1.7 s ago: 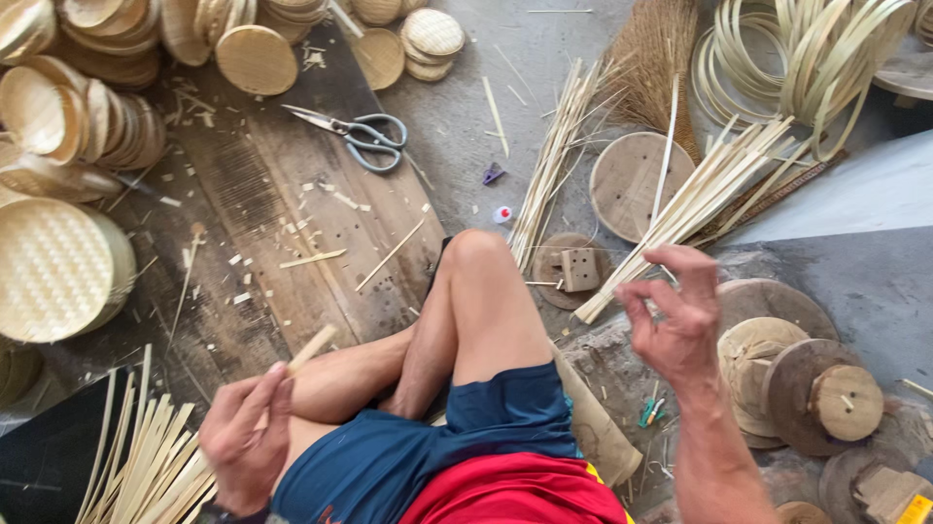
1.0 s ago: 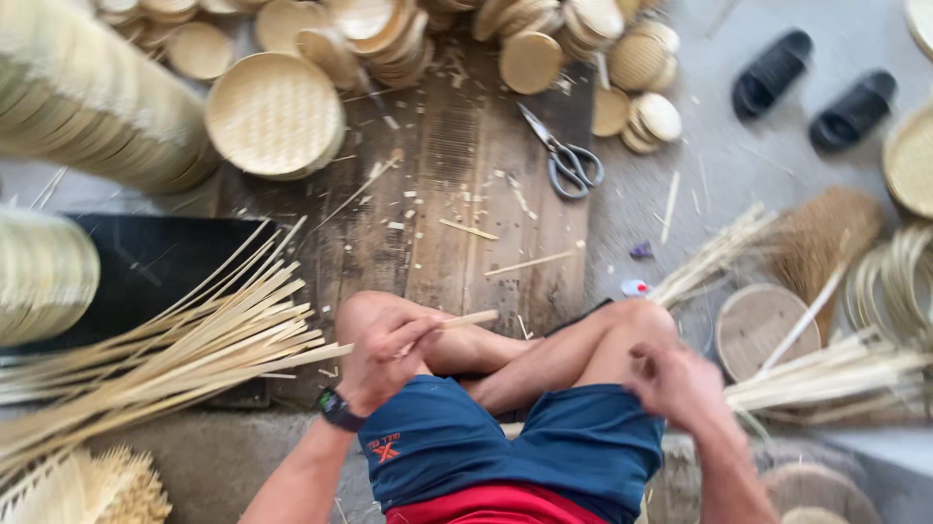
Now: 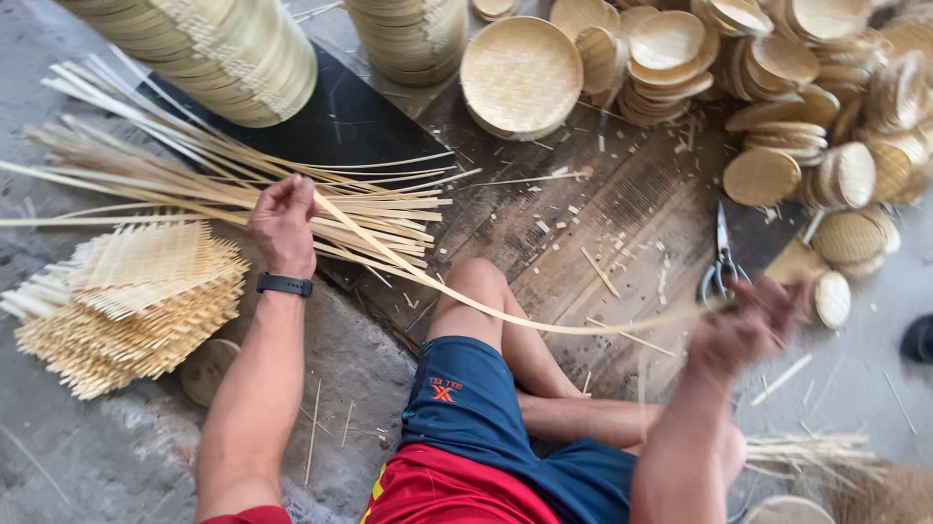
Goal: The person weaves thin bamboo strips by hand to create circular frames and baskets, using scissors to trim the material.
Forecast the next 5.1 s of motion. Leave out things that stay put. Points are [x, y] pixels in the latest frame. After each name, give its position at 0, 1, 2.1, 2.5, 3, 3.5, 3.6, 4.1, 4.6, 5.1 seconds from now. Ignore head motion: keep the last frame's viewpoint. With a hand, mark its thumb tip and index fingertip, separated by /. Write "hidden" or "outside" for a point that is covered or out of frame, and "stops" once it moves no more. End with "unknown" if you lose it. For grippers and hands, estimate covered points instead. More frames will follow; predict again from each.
flat bamboo strip for a hoop: [474, 306] [500, 304] [558, 359] [663, 297] [672, 318] [671, 368] [616, 313] [671, 373] [613, 308] [674, 439]
thin bamboo binding strip: [644, 386] [673, 340] [723, 358] [606, 467] [605, 480] [596, 437] [646, 365] [654, 362] [593, 309] [671, 392]
left hand: [318, 185]/[313, 177] [544, 284]/[530, 288] [559, 306]/[546, 322] [600, 328]/[605, 334] [617, 353]/[619, 355] [614, 365]/[618, 366] [602, 353]/[605, 352] [613, 359]/[610, 369] [601, 363]/[605, 359] [604, 420]/[602, 431]
right hand: [781, 308]/[809, 282] [570, 303]/[565, 294] [591, 335]/[621, 319] [655, 377]/[663, 353] [621, 365]/[624, 361] [631, 350]/[647, 345] [646, 367]/[663, 357] [653, 380]/[642, 378] [610, 371]/[616, 361] [640, 367]/[627, 373]

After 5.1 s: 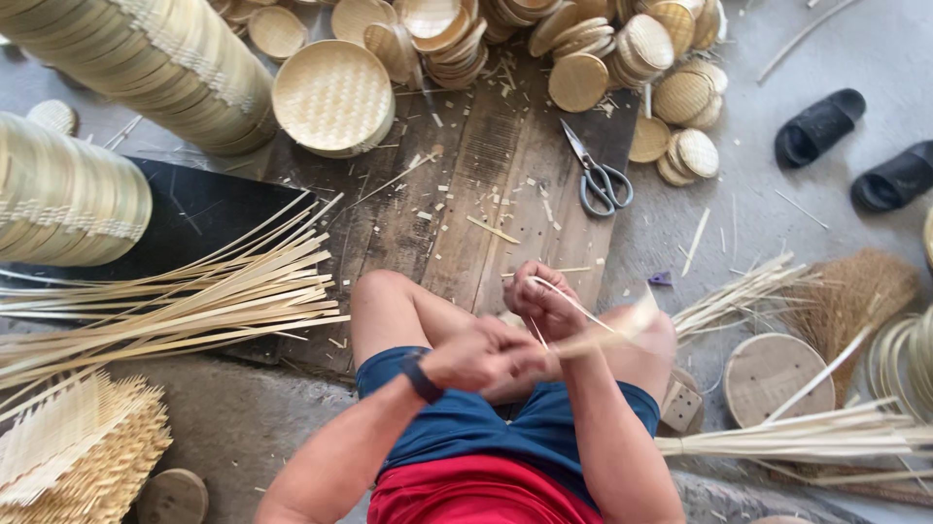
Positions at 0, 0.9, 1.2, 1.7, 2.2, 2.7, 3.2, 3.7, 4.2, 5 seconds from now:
flat bamboo strip for a hoop: [590, 335] [605, 344] [485, 261] [589, 288] [620, 316] [546, 383] [427, 317] [482, 371] [480, 278] [487, 320]
thin bamboo binding strip: [561, 298] [538, 307] [501, 253] [559, 276] [595, 310] [510, 299] [497, 274] [448, 252] [422, 206] [473, 352]
left hand: [528, 353]/[534, 364] [539, 353]/[544, 359] [499, 310]/[508, 301] [519, 288]/[518, 269] [512, 297]/[512, 276] [497, 296]/[500, 295] [493, 296]/[499, 299] [506, 289]/[511, 305] [425, 229]/[423, 224] [462, 272]/[466, 263]
right hand: [527, 292]/[522, 303] [526, 282]/[515, 298] [514, 310]/[511, 298] [531, 282]/[512, 269] [515, 281]/[506, 279] [504, 314]/[502, 311] [529, 302]/[529, 298] [519, 300]/[524, 298] [610, 272]/[593, 266] [477, 407]/[499, 419]

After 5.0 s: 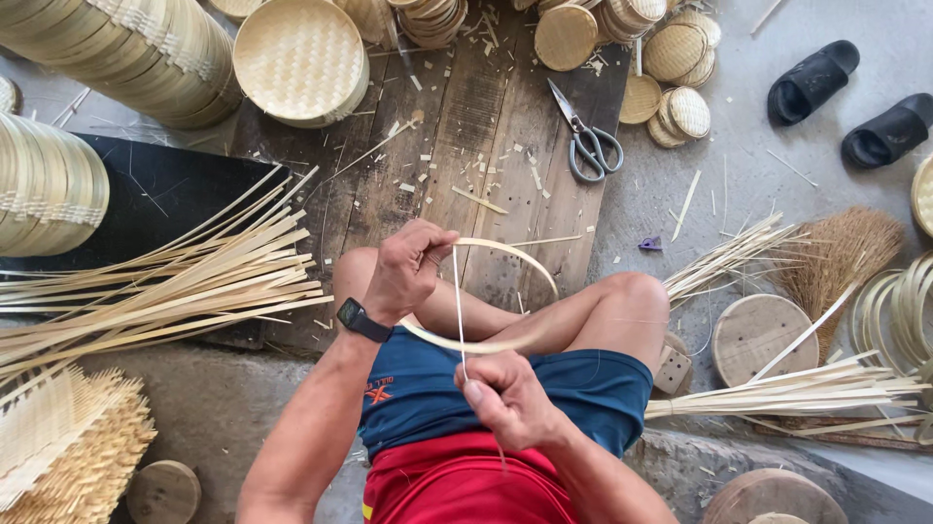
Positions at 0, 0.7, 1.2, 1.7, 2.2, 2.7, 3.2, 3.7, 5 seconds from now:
flat bamboo strip for a hoop: [474, 295] [392, 132] [526, 344] [535, 361] [672, 196] [638, 225] stops
flat bamboo strip for a hoop: hidden hidden hidden hidden hidden [200, 328] [208, 253] [302, 283] [385, 287]
thin bamboo binding strip: [461, 332] [274, 482] [497, 282] [494, 285] [763, 245] [652, 288] hidden hidden [439, 296]
left hand: [446, 248]/[450, 238] [455, 233]/[460, 226] [468, 257]/[481, 254] [502, 223]/[497, 279] [292, 263]/[279, 269] [237, 297]/[234, 316] [208, 247]/[212, 252] [195, 268]/[202, 263] [401, 256]/[398, 264]
right hand: [467, 389]/[490, 399] [476, 383]/[472, 380] [498, 272]/[506, 249] [509, 263]/[514, 261] [713, 238]/[703, 253] [584, 259]/[589, 257] [415, 283]/[413, 276] [589, 246]/[584, 242] [433, 265]/[418, 255]

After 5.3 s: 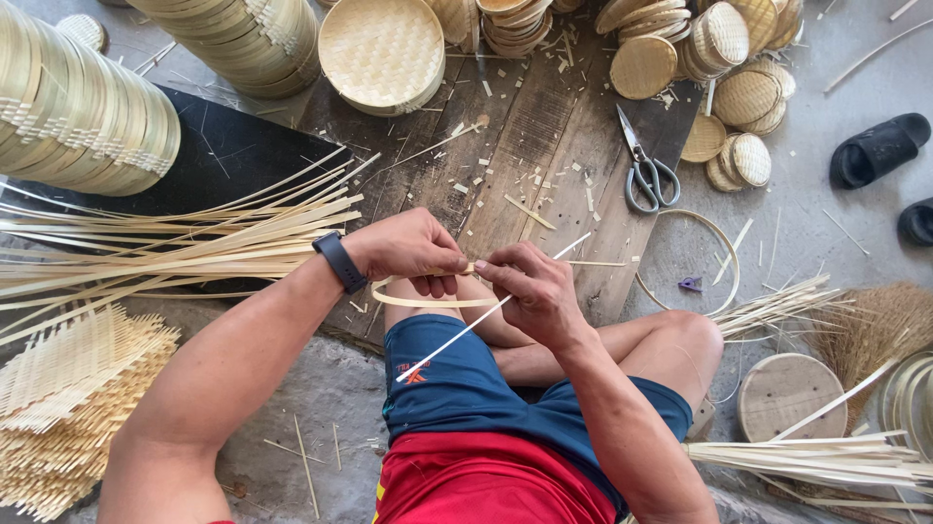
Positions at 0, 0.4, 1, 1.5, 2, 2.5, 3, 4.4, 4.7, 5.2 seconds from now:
flat bamboo strip for a hoop: [437, 291] [459, 285] [491, 302] [510, 287] [499, 202] [497, 208] [581, 295] [519, 248] [581, 260] [523, 239]
thin bamboo binding strip: [493, 309] [521, 302] [567, 290] [548, 284] [528, 278] [523, 279] [513, 281] hidden hidden [436, 265]
left hand: [464, 262]/[459, 277] [467, 264]/[468, 284] [455, 265]/[468, 281] [453, 273]/[465, 286] [462, 259]/[475, 257] [460, 260]/[473, 259] [518, 322]/[533, 320] [516, 303]/[523, 296] [520, 302]/[527, 312] [513, 301]/[522, 293]
right hand: [493, 278]/[475, 265] [501, 267]/[519, 253] [550, 251]/[553, 262] [587, 246]/[591, 247] [560, 296]/[557, 293] [563, 301]/[566, 300] [506, 248]/[517, 259] [529, 310]/[529, 300] [544, 289]/[536, 296] [524, 306]/[531, 284]

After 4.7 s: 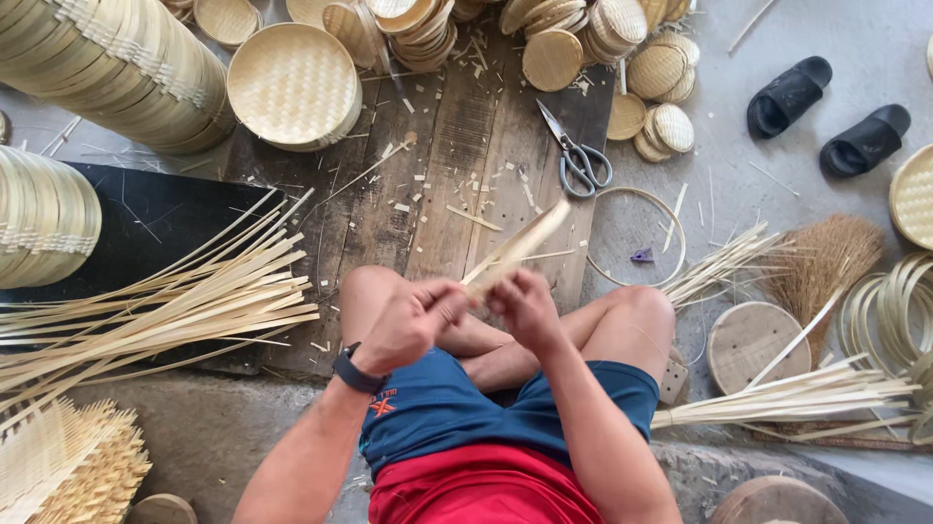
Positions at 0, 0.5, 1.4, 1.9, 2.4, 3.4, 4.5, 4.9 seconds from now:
flat bamboo strip for a hoop: [516, 247] [455, 239] [445, 232] [459, 260] [452, 391] [400, 282] [459, 251] [455, 266]
thin bamboo binding strip: hidden [371, 282] [449, 263] [482, 255] hidden hidden [430, 318] [408, 283]
left hand: [466, 300]/[476, 308] [459, 301]/[467, 292] [451, 287]/[459, 267] [408, 291]/[403, 277] [418, 304]/[420, 298] [425, 285]/[433, 283] [407, 264]/[406, 253] [400, 249]/[402, 241]
right hand: [486, 283]/[481, 291] [467, 303]/[468, 281] [465, 299]/[465, 288] [409, 285]/[395, 281] [426, 292]/[427, 283] [453, 281]/[459, 282] [423, 274]/[421, 292] [412, 312]/[425, 330]

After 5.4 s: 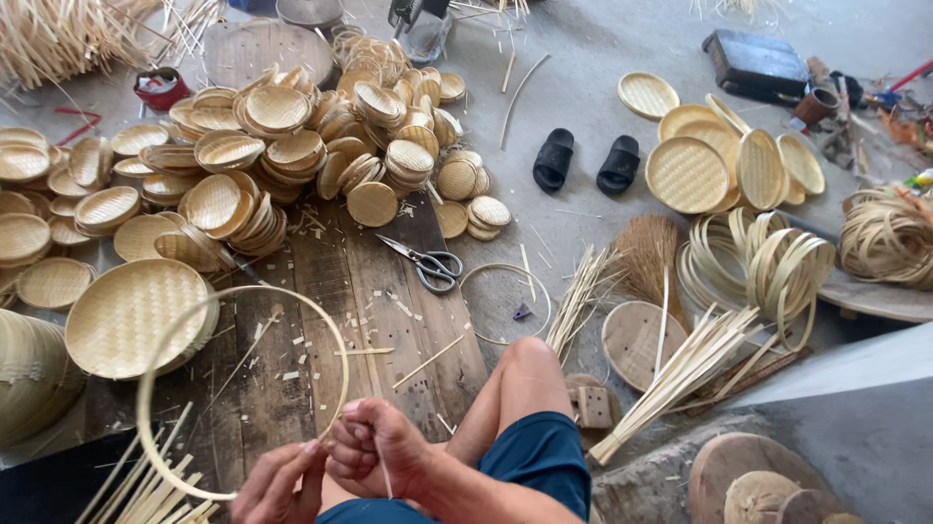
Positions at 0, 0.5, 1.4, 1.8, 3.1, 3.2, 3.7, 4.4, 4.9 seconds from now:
flat bamboo strip for a hoop: [243, 393] [275, 382] [454, 443] [470, 455] [388, 404] [391, 417] [427, 389] [522, 284] [522, 284]
thin bamboo binding strip: [382, 466] [335, 450] [349, 454] [344, 451] hidden hidden hidden hidden hidden
flat bamboo strip: hidden hidden hidden hidden hidden hidden hidden outside [144, 519]
left hand: [319, 452]/[312, 444] [343, 424]/[329, 425] [312, 421]/[343, 425] [328, 397]/[353, 445] [300, 360]/[326, 372] [312, 367]/[332, 379] [303, 399]/[298, 391] outside [178, 500]/[169, 496]
right hand: [345, 422]/[369, 446] [355, 450]/[383, 470] [352, 444]/[339, 429] [365, 435]/[374, 427] [456, 319]/[447, 346] [451, 328]/[444, 357] [490, 334]/[484, 339] [486, 354]/[487, 364] [395, 418]/[399, 425]

